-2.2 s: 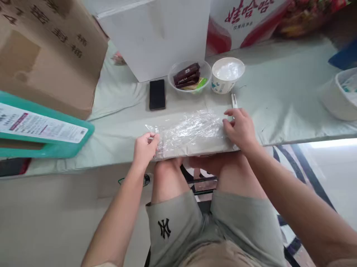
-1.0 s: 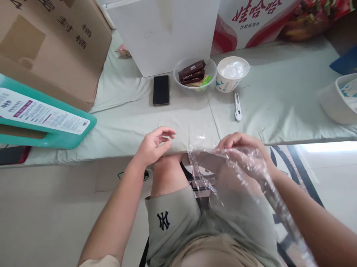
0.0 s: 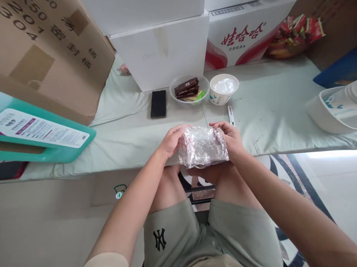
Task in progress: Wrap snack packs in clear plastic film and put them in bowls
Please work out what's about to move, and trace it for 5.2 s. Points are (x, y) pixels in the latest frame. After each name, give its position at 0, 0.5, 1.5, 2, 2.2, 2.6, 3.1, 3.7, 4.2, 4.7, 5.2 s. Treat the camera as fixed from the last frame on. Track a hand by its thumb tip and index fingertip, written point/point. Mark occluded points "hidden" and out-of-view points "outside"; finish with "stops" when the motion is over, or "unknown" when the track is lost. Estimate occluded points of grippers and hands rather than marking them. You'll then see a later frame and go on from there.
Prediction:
clear plastic film sheet: (203, 146) (198, 146) (199, 136) (197, 143) (204, 150) (212, 149) (234, 103) hidden hidden hidden (321, 43)
white paper bowl with blue print: (223, 89) (223, 89) (223, 89) (223, 89) (223, 89) (223, 89) (223, 89) (219, 89) (285, 70) (303, 48) (311, 52)
left hand: (187, 130)/(192, 129) (190, 136)/(176, 117) (190, 132)/(189, 131) (190, 136)/(190, 133) (190, 141)/(198, 136) (214, 149)/(215, 138) (198, 131)/(198, 130) (192, 137)/(193, 141) (192, 138)/(192, 144) (193, 135)/(193, 141) (194, 139)/(193, 144)
right hand: (210, 129)/(213, 131) (217, 130)/(211, 124) (205, 136)/(205, 132) (213, 142)/(209, 153) (216, 145)/(215, 139) (210, 148)/(208, 148) (232, 110)/(236, 109) (210, 98)/(219, 99) (276, 81)/(278, 78) (304, 34)/(306, 44) (216, 130)/(224, 138)

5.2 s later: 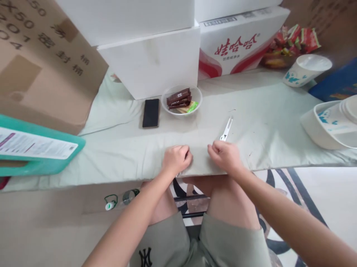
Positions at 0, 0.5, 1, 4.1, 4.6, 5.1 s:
white paper bowl with blue print: (350, 110) (350, 110) (350, 110) outside (280, 61) (226, 101)
left hand: (187, 152)/(186, 156) (190, 149)/(188, 152) (189, 150)/(187, 157) outside (277, 80)/(286, 82) (217, 109)/(217, 117)
right hand: (209, 144)/(217, 153) (192, 148)/(199, 159) (193, 148)/(197, 156) unknown

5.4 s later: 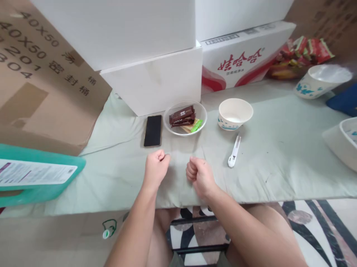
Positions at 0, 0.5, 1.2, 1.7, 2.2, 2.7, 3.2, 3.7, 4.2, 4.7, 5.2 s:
clear plastic film sheet: hidden (119, 102) (119, 102) (121, 107) (143, 148) (183, 166) (179, 143) (178, 149) (177, 151) (162, 145) (185, 161)
pink snack packs: hidden (120, 102) (120, 102) (121, 107) (141, 149) (183, 166) (179, 143) (179, 150) (178, 151) (163, 145) (182, 160)
white utility knife: (235, 151) (235, 151) (235, 151) (235, 151) (235, 151) (235, 151) (234, 146) (209, 154) (200, 154) (194, 164) (219, 147)
left hand: (167, 157)/(156, 162) (145, 149)/(133, 156) (114, 148)/(110, 157) (113, 147)/(109, 156) (93, 155)/(92, 165) (181, 172)/(182, 159) (184, 152)/(187, 139) (182, 157)/(185, 145) (179, 155)/(179, 141) (152, 143)/(164, 133) (182, 162)/(175, 151)
right hand: (188, 156)/(199, 171) (177, 172)/(193, 184) (106, 130)/(111, 133) (113, 118)/(118, 114) (132, 147)/(138, 144) (190, 157)/(190, 151) (233, 154)/(235, 142) (209, 162)/(203, 162) (198, 162)/(197, 160) (198, 169)/(187, 160) (226, 152)/(222, 146)

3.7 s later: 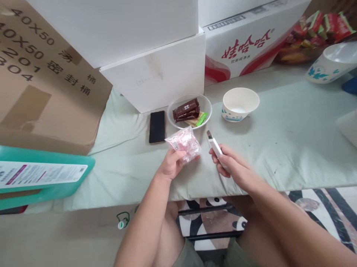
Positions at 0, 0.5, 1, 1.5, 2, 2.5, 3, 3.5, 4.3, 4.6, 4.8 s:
clear plastic film sheet: (184, 144) (183, 146) (168, 141) (191, 155) (188, 162) (186, 158) (182, 163) (186, 173) (183, 169) stops
pink snack packs: (185, 145) (183, 146) (168, 141) (189, 155) (184, 162) (186, 158) (184, 163) stops
white utility knife: (216, 148) (207, 148) (201, 158) (225, 140) (237, 145) stops
left hand: (188, 151)/(191, 139) (185, 150)/(184, 136) (158, 140)/(168, 128) (189, 156)/(181, 146) (187, 168)/(181, 148) (154, 156)/(153, 150) (158, 163)/(158, 165) (167, 172)/(165, 163) (159, 139)/(161, 142) (158, 140)/(159, 144) (156, 140)/(158, 144)
right hand: (216, 155)/(210, 156) (205, 156)/(203, 154) (205, 163)/(194, 155) (232, 145)/(227, 139) (197, 172)/(192, 161) (225, 150)/(218, 150) (211, 164)/(209, 168) (209, 161)/(203, 153) (195, 166)/(183, 150) (198, 167)/(186, 149) (197, 168)/(184, 154)

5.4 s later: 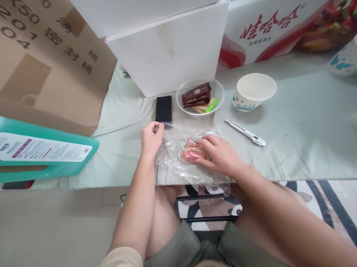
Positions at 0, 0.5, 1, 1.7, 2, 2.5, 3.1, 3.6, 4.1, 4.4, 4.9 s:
clear plastic film sheet: (187, 154) (187, 150) (193, 152) (195, 154) (195, 153) (192, 153) (190, 154) (201, 152) (205, 157) (200, 149) (203, 147)
pink snack packs: (194, 151) (192, 155) (232, 117) (204, 86) (196, 104) stops
left hand: (163, 124)/(163, 128) (165, 131)/(163, 134) (169, 128)/(168, 131) (171, 131)/(169, 135) (170, 132)/(169, 135) (169, 131)/(168, 135) (153, 136)/(150, 134) (186, 182)/(199, 175) (164, 161)/(167, 164) (164, 140)/(163, 144) (171, 139)/(169, 136)
right hand: (196, 159)/(193, 144) (198, 158)/(190, 149) (234, 119)/(231, 112) (214, 98)/(205, 82) (208, 108)/(200, 97) (199, 106)/(193, 102) (213, 155)/(205, 145) (223, 182)/(213, 179) (251, 162)/(250, 159) (237, 138)/(238, 141) (242, 133)/(243, 125)

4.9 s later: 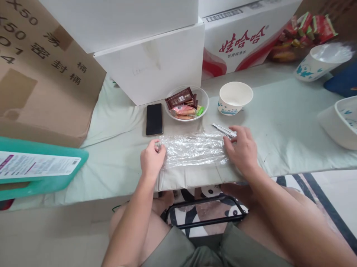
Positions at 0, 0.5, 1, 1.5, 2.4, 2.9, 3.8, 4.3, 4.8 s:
clear plastic film sheet: (193, 151) (190, 154) (209, 171) (191, 155) (193, 159) (199, 153) (193, 153) (194, 151) (190, 151)
left hand: (162, 145)/(161, 142) (155, 147)/(156, 147) (172, 159)/(187, 152) (188, 153)/(188, 146) (171, 147)/(177, 148) (188, 153)/(188, 145) (187, 151)/(186, 148) (183, 149)/(184, 145) (180, 151)/(178, 143)
right hand: (228, 136)/(228, 128) (189, 185)/(180, 166) (207, 151)/(208, 153) (201, 148)/(196, 150) (214, 137)/(214, 132) (209, 144)/(215, 124) (204, 145)/(207, 146) (203, 146)/(201, 143) (211, 146)/(209, 155)

